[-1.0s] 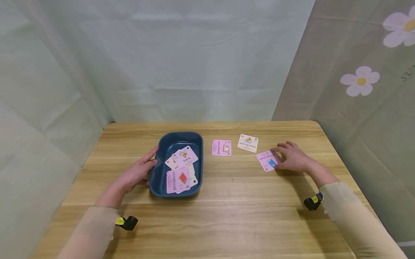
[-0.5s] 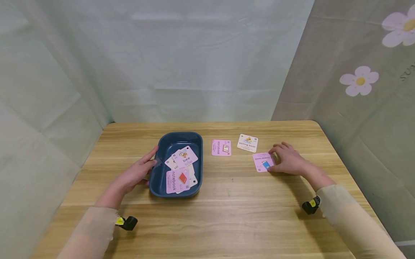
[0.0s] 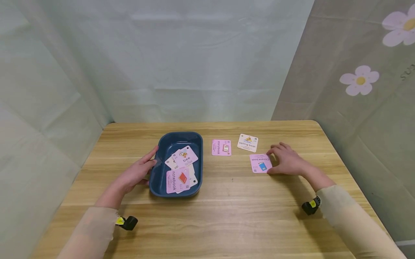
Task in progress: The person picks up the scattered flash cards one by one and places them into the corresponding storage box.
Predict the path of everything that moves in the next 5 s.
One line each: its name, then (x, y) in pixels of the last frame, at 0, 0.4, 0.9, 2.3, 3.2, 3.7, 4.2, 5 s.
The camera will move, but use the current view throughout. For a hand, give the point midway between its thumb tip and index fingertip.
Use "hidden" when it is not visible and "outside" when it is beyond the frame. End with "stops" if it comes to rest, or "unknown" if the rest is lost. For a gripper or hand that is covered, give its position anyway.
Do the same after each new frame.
pink flash card with blue book picture: (261, 163) (260, 163) (261, 162) (261, 161) (260, 159) (259, 157) (259, 153) (258, 148)
right hand: (260, 163) (261, 163) (263, 163) (262, 157) (263, 155) (263, 153) (263, 150) (262, 146)

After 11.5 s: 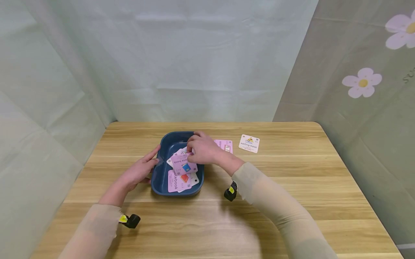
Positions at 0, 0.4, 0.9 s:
right hand: (182, 157) (181, 152) (183, 143)

